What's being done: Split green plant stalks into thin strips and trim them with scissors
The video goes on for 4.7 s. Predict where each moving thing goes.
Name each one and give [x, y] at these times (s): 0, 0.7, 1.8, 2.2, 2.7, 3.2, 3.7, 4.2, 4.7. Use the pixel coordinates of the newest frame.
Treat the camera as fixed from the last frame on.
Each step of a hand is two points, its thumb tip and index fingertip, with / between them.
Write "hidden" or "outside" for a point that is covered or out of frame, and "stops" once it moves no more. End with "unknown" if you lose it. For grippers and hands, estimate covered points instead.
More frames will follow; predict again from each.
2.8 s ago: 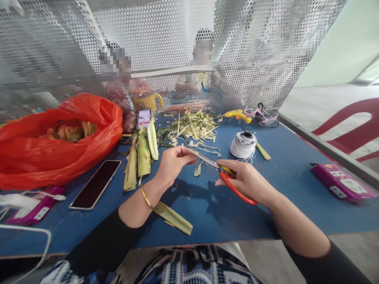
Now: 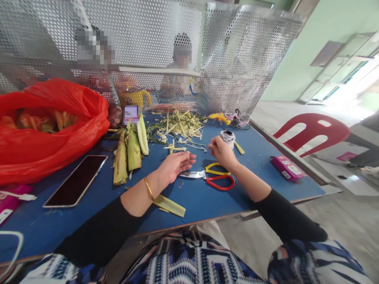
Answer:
scissors with red and yellow handles: [211, 176] [211, 176] [214, 182] [238, 184] [217, 165] [231, 173] [237, 169] stops
small pale green leaf piece: hidden hidden [182, 149] [182, 149] [184, 150] [185, 150] [187, 145] [182, 146] [164, 139]
length of white thread: [201, 148] [193, 154] [195, 150] [190, 151] [192, 151] [192, 156] [192, 153] [191, 149] [191, 159]
left hand: [191, 153]/[192, 155] [188, 154]/[186, 154] [179, 148]/[179, 148] [178, 147]/[179, 148] [186, 152]/[184, 154] [186, 149]/[187, 150] [188, 140]/[189, 143] [179, 142]/[180, 142] [163, 133]/[163, 134]
right hand: [210, 146]/[209, 147] [198, 165]/[199, 164] [225, 188]/[210, 171] [241, 184]/[225, 184] [207, 161]/[207, 167] [235, 177]/[227, 168] [184, 153]/[183, 152] [191, 148]/[194, 153] [208, 168]/[210, 172]

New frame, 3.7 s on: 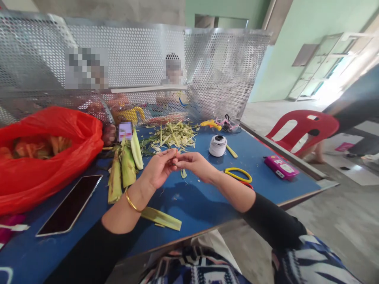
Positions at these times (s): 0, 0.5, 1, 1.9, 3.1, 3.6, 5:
cross-shaped bundle of thin green strips: [164, 157] [164, 157] [164, 157] [164, 157] [175, 153] [173, 157] [175, 163]
small pale green leaf piece: [176, 156] [174, 157] [157, 152] [176, 156] hidden hidden hidden
length of white thread: [183, 162] [183, 159] [184, 168] hidden [192, 177] [191, 178] hidden
left hand: [178, 151]/[178, 154] [171, 153]/[172, 153] [155, 146]/[155, 147] [178, 155]/[177, 157] [173, 150]/[176, 152] [177, 157]/[178, 154] [178, 159]/[179, 161]
right hand: [174, 164]/[174, 163] [182, 158]/[186, 162] [201, 176]/[204, 180] [174, 159]/[177, 160] [179, 157]/[183, 159] [183, 153]/[185, 156] [178, 165]/[176, 172]

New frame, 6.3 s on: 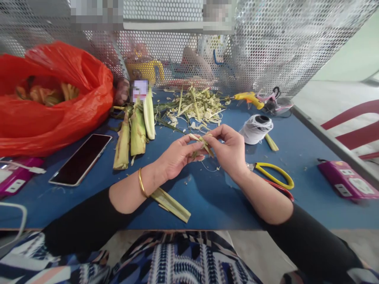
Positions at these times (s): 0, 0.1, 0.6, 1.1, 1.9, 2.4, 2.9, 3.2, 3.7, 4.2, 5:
cross-shaped bundle of thin green strips: [203, 144] [203, 142] [200, 143] [199, 146] [196, 150] [192, 149] [194, 151] [193, 150] [194, 150] [196, 141] [192, 143]
length of white thread: [210, 168] [210, 168] hidden hidden [208, 162] [207, 162] [206, 162] [205, 161] [205, 162] [204, 155] [202, 144]
left hand: [208, 144]/[202, 142] [207, 143]/[201, 141] [206, 143]/[198, 140] [203, 144]/[201, 147] [201, 148]/[199, 148] [197, 145]/[195, 146] [205, 152]/[199, 154] [199, 150]/[198, 151] [203, 151]/[198, 154] [197, 144]/[193, 151] [200, 139]/[199, 142]
right hand: [206, 137]/[209, 141] [206, 137]/[209, 141] [203, 138]/[208, 141] [203, 138]/[211, 136] [199, 143]/[195, 144] [202, 144]/[196, 147] [203, 145]/[201, 151] [200, 144]/[196, 146] [204, 143]/[201, 149] [206, 142]/[204, 143] [206, 145]/[210, 147]

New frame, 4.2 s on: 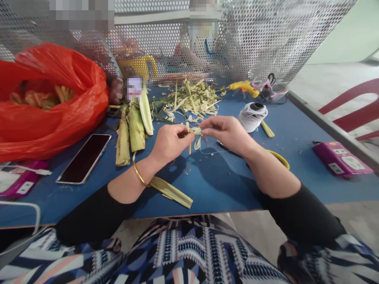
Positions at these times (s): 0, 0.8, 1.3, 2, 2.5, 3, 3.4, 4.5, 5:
cross-shaped bundle of thin green strips: [193, 133] [190, 135] [194, 138] [187, 136] [188, 136] [191, 138] [193, 145] [191, 140] [197, 145]
length of white thread: [202, 145] [200, 135] [203, 128] [199, 127] [201, 125] [202, 126] [200, 132] hidden hidden
left hand: [194, 136]/[191, 142] [197, 130]/[196, 134] [198, 135]/[199, 136] [189, 131]/[192, 133] [190, 131]/[195, 131] [194, 132]/[193, 134] [202, 141]/[197, 143] [194, 139]/[194, 140] [205, 147]/[196, 137]
right hand: [203, 133]/[201, 134] [204, 136]/[207, 137] [201, 128]/[209, 132] [206, 124]/[208, 132] [209, 121]/[210, 130] [210, 119]/[212, 128] [206, 127]/[206, 135] [199, 141]/[199, 149] [194, 133]/[203, 136]

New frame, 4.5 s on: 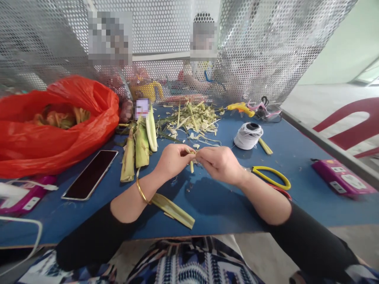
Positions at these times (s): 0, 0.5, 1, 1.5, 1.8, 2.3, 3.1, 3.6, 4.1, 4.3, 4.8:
cross-shaped bundle of thin green strips: [192, 157] [199, 163] [190, 152] [191, 160] [198, 171] [188, 151] [195, 164] [197, 158] [193, 153] [194, 153] [191, 154]
left hand: [195, 156]/[195, 157] [205, 164]/[197, 155] [197, 147]/[193, 149] [203, 159]/[197, 159] [206, 175]/[198, 167] [197, 147]/[192, 148] [208, 171]/[198, 163] [205, 163]/[201, 156] [198, 154]/[193, 151] [192, 155]/[192, 154] [193, 148]/[192, 152]
right hand: [200, 159]/[200, 166] [196, 151]/[204, 153] [196, 152]/[199, 158] [197, 157]/[199, 164] [199, 149]/[204, 153] [198, 156]/[203, 160] [198, 152]/[202, 157] [198, 157]/[204, 159] [198, 152]/[200, 159] [200, 151]/[201, 159] [200, 153]/[204, 158]

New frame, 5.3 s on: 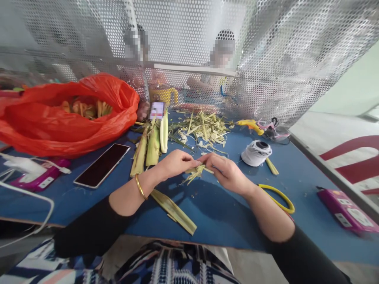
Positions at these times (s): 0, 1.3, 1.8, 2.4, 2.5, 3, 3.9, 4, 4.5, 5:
cross-shaped bundle of thin green strips: [199, 169] [198, 181] [199, 183] [199, 187] stops
length of white thread: hidden hidden [201, 172] hidden hidden hidden hidden hidden hidden [204, 179]
left hand: [202, 163]/[193, 172] [200, 166]/[194, 173] [202, 163]/[198, 170] [208, 169]/[197, 174] [209, 170]/[197, 175] [204, 186]/[203, 181] [207, 181]/[201, 178] [208, 182]/[202, 177] [211, 179]/[201, 177] [209, 179]/[200, 176]
right hand: [210, 167]/[211, 175] [203, 176]/[204, 181] [204, 176]/[205, 181] [205, 179]/[205, 185] [205, 181]/[205, 187] [202, 179]/[206, 183] [217, 168]/[210, 164] [213, 170]/[207, 165] [205, 177]/[202, 179] [206, 180]/[202, 178]

